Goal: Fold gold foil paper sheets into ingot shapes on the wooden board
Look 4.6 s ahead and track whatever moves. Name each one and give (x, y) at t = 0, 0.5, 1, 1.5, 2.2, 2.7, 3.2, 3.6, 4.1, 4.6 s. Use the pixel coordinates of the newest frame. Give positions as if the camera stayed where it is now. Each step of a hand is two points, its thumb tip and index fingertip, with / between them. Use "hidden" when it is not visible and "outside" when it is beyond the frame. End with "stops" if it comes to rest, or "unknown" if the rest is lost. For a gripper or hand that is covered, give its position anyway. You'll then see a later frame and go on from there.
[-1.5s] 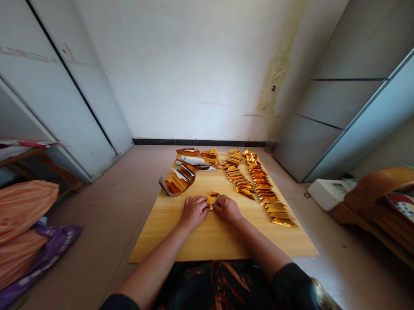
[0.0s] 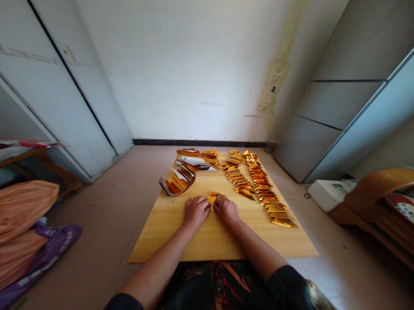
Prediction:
left hand: (209, 208)/(211, 207) (210, 208)/(210, 207) (210, 208)/(210, 207) (210, 208)/(211, 207) (210, 209)/(214, 202) (212, 208)/(214, 199) (210, 210)/(214, 202) stops

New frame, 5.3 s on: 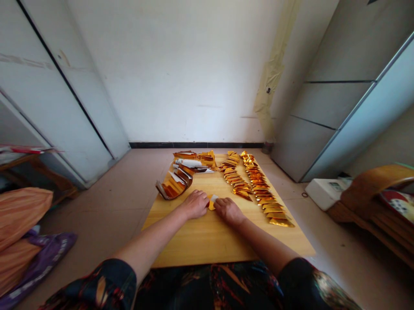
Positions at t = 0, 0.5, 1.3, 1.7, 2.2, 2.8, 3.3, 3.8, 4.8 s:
left hand: (207, 207)/(208, 206) (208, 206)/(207, 208) (207, 203)/(209, 206) (207, 204)/(209, 206) (207, 201)/(211, 199) (207, 200)/(212, 197) (208, 205)/(213, 200) (209, 203)/(213, 203) (210, 207)/(213, 208)
right hand: (216, 208)/(215, 208) (218, 205)/(215, 207) (223, 204)/(221, 206) (223, 204)/(221, 204) (224, 201)/(222, 197) (223, 199)/(223, 200) (222, 200)/(223, 200) (222, 200)/(222, 200) (219, 202)/(218, 202)

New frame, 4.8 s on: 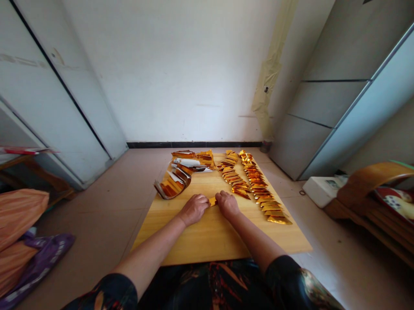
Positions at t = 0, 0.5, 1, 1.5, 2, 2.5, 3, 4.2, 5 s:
left hand: (209, 206)/(212, 207) (204, 212)/(211, 210) (201, 220)/(209, 212) (200, 222)/(206, 213) (200, 221)/(206, 212) (199, 221)/(206, 213) (198, 221)/(206, 213) (209, 205)/(212, 206) (209, 205)/(212, 206)
right hand: (218, 201)/(217, 200) (218, 200)/(217, 200) (216, 205)/(217, 201) (215, 206)/(216, 201) (204, 207)/(215, 195) (207, 208)/(216, 196) (214, 207)/(217, 200) (225, 200)/(220, 201) (223, 202)/(220, 202)

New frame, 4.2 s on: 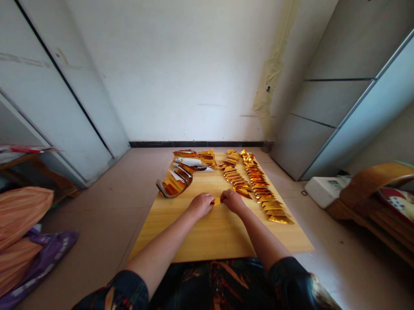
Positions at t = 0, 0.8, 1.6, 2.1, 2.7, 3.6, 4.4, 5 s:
right hand: (226, 199)/(221, 201) (224, 202)/(221, 202) (220, 200)/(221, 203) (220, 200)/(222, 201) (220, 200)/(220, 201) (220, 200)/(220, 202) (215, 199)/(219, 200) (213, 200)/(219, 198)

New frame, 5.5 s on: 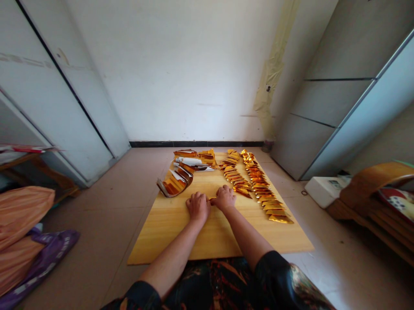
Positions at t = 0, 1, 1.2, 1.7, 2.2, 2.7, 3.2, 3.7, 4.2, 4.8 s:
gold foil paper ingot: (212, 200) (214, 201) (215, 201) (215, 200) (214, 200) (215, 200) (237, 197) (241, 196) stops
right hand: (212, 201)/(217, 195) (223, 197)/(221, 195) (223, 197)/(221, 194) (222, 201)/(219, 199) (222, 201)/(219, 202) (221, 200)/(220, 202) (245, 197)/(245, 200) (248, 195)/(248, 197) (250, 194)/(248, 194) (240, 196)/(234, 194)

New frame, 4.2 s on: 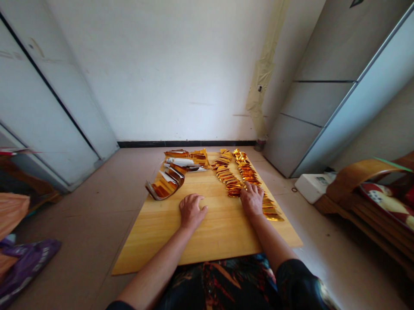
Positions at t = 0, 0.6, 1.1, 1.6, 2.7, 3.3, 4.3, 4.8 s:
gold foil sheet with white back: (160, 189) (160, 189) (160, 189) (160, 189) (160, 187) (161, 183) (204, 203) (207, 218)
left hand: (204, 207)/(204, 199) (201, 206)/(203, 199) (197, 202)/(198, 200) (178, 210)/(182, 209) (167, 194)/(170, 196) (169, 188)/(170, 193) (199, 208)/(195, 195) (195, 222)/(199, 211)
right hand: (242, 193)/(240, 193) (232, 196)/(226, 194) (185, 193)/(181, 194) (175, 192)/(171, 194) (198, 198)/(197, 201) (204, 198)/(202, 202) (210, 197)/(212, 185) (210, 207)/(210, 202)

